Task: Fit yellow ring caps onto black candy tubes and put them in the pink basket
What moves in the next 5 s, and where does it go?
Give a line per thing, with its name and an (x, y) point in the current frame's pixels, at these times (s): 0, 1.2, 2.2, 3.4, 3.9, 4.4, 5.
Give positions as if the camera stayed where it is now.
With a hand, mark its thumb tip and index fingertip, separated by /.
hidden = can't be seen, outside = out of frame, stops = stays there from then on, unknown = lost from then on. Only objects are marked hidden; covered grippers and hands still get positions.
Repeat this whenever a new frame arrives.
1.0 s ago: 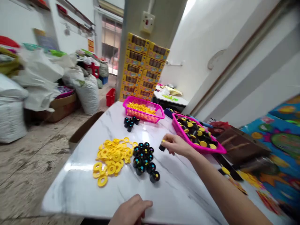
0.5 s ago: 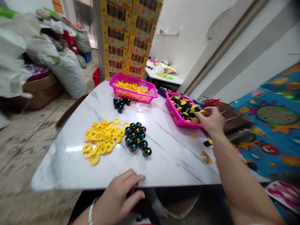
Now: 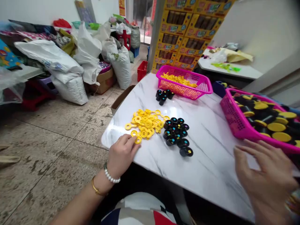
black candy tube: (186, 152) (186, 152) (180, 165) (177, 166) (180, 165) (177, 166) (178, 165)
yellow ring cap: (138, 140) (184, 159) (206, 174) (181, 165) (183, 163) (183, 166) (181, 163)
left hand: (137, 145)/(136, 138) (180, 163)/(181, 163) (183, 170)/(186, 159) (185, 171)/(182, 163) (183, 162)/(187, 167) (185, 173)/(185, 162) (180, 170)/(182, 167)

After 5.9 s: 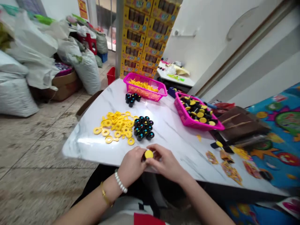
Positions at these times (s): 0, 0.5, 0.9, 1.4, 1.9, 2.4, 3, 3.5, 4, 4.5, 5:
black candy tube: (146, 156) (146, 158) (146, 159) (147, 159) (147, 160) (149, 159) (148, 159) (196, 131) hidden hidden hidden
yellow ring cap: (149, 154) (149, 156) (150, 157) (150, 157) (150, 157) (150, 157) (149, 156) (197, 129) hidden hidden hidden
yellow ring cap: (131, 141) (131, 141) (131, 141) (131, 141) (131, 141) (131, 141) (131, 141) (131, 141) (132, 143) (150, 154) (152, 153)
black candy tube: (140, 136) (140, 136) (140, 136) (140, 136) (140, 136) (140, 136) (140, 136) (140, 136) (140, 136) (140, 136) (141, 151)
left hand: (144, 160)/(147, 158) (150, 162)/(145, 159) (149, 163)/(145, 158) (150, 162)/(145, 158) (149, 163)/(145, 158) (149, 152)/(149, 159) (151, 164)/(151, 153) (132, 155)/(135, 149) (130, 147)/(131, 144) (145, 145)/(138, 140) (142, 153)/(140, 149)
right hand: (148, 160)/(147, 151) (150, 161)/(147, 153) (151, 161)/(150, 153) (149, 159)/(148, 150) (149, 161)/(148, 152) (149, 156)/(147, 154) (152, 153)/(152, 154) (196, 129)/(198, 126) (170, 145)/(168, 139) (152, 154)/(150, 153) (153, 151)/(152, 148)

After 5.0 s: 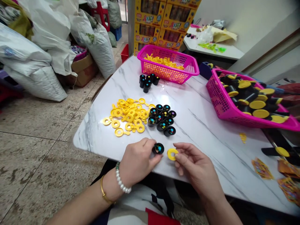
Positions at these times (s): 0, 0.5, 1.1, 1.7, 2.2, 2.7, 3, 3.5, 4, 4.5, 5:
yellow ring cap: (172, 154) (160, 153) (159, 153) (159, 151) (215, 136) hidden hidden hidden hidden hidden hidden
black candy tube: (158, 149) (155, 153) (157, 155) (155, 152) (212, 139) hidden hidden hidden hidden hidden hidden
yellow ring cap: (119, 132) (119, 132) (119, 132) (119, 132) (119, 132) (135, 143) (171, 160) (177, 144) (164, 153) (160, 152) (158, 150)
black candy tube: (170, 131) (170, 131) (170, 131) (170, 131) (170, 131) (170, 131) (170, 131) (166, 138) (156, 152) (155, 153) (153, 149)
left hand: (159, 152)/(156, 146) (159, 158)/(156, 153) (163, 156)/(161, 150) (161, 159)/(159, 154) (136, 150)/(133, 135) (134, 145)/(136, 147) (169, 155)/(168, 155) (170, 144)/(165, 134) (159, 157)/(157, 149) (161, 158)/(156, 151) (160, 150)/(157, 154)
right hand: (174, 153)/(173, 147) (159, 149)/(160, 147) (160, 149)/(165, 151) (155, 150)/(165, 151) (213, 140)/(213, 134) (249, 121)/(235, 114) (168, 161)/(166, 155) (174, 143)/(168, 134) (164, 154)/(161, 147) (158, 148)/(161, 146) (156, 149)/(161, 148)

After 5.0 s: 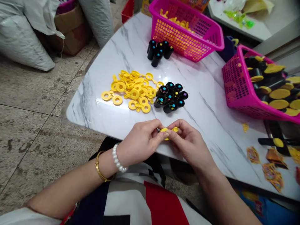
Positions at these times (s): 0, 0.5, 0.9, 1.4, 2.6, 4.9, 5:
left hand: (168, 134)/(164, 138) (165, 142)/(164, 135) (170, 141)/(167, 137) (168, 143)/(167, 132) (160, 141)/(161, 135) (118, 109)/(116, 104) (119, 110)/(118, 108)
right hand: (164, 132)/(168, 132) (167, 133)/(171, 133) (168, 131)/(171, 132) (173, 134)/(169, 130) (165, 143)/(163, 135) unknown

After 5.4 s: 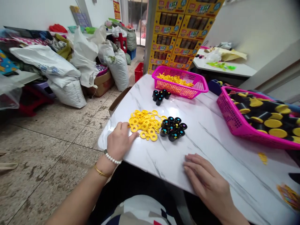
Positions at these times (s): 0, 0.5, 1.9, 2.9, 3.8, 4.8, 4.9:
yellow ring cap: (134, 128) (159, 161) (171, 164) (170, 164) (168, 163) hidden hidden
black candy tube: (164, 132) (164, 132) (165, 163) (166, 165) (165, 165) (293, 121) (290, 123)
left hand: (137, 133)/(129, 127) (155, 163)/(160, 154) (169, 166)/(168, 162) (173, 164)/(169, 163) (169, 168)/(168, 163) (142, 137)/(143, 132) (146, 141)/(148, 135)
right hand: (188, 169)/(184, 165) (179, 167)/(175, 161) (171, 155)/(175, 160) (171, 157)/(174, 159) (167, 158)/(171, 157) (271, 118)/(284, 111) (265, 122)/(277, 114)

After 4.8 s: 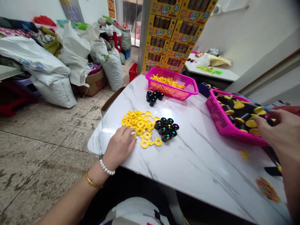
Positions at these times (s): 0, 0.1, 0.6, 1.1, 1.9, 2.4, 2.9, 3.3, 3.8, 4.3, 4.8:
yellow ring cap: (122, 131) (123, 131) (147, 154) (180, 159) (175, 162) (175, 161) (177, 163) (176, 166) (272, 105) hidden hidden
black candy tube: (166, 137) (166, 137) (166, 137) (166, 137) (169, 163) (171, 162) (173, 165) (171, 168) (265, 109) hidden hidden
yellow ring cap: (158, 142) (158, 142) (158, 142) (158, 142) (158, 142) (158, 142) (158, 142) (158, 142) (160, 145) (176, 164) (184, 147)
left hand: (136, 138)/(137, 133) (140, 143)/(141, 136) (148, 161)/(150, 161) (171, 147)/(164, 138) (174, 166)/(176, 160) (179, 165)/(176, 166) (177, 169)/(177, 160) (171, 170)/(175, 165) (154, 148)/(154, 146) (170, 161)/(173, 156) (165, 136)/(164, 131)
right hand: (252, 119)/(262, 113) (247, 122)/(256, 115) (164, 166)/(159, 156) (180, 157)/(181, 157) (175, 157)/(179, 159) (176, 157)/(179, 159) (181, 156)/(179, 160) (174, 167)/(177, 162) (254, 108)/(267, 102) (175, 165)/(175, 168) (182, 146)/(183, 149)

